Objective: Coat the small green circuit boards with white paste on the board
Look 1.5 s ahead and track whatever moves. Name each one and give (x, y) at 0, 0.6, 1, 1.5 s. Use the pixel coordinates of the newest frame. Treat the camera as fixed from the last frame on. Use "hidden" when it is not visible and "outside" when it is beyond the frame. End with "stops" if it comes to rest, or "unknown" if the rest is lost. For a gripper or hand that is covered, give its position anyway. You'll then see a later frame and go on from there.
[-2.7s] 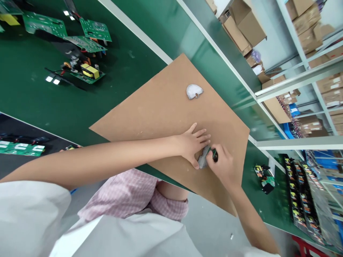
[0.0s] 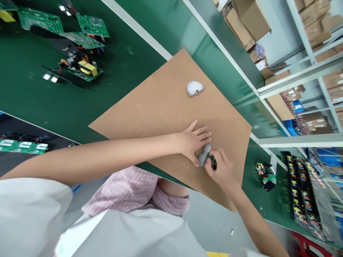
small dark green circuit board: (213, 163) (217, 152) (212, 159) (210, 159)

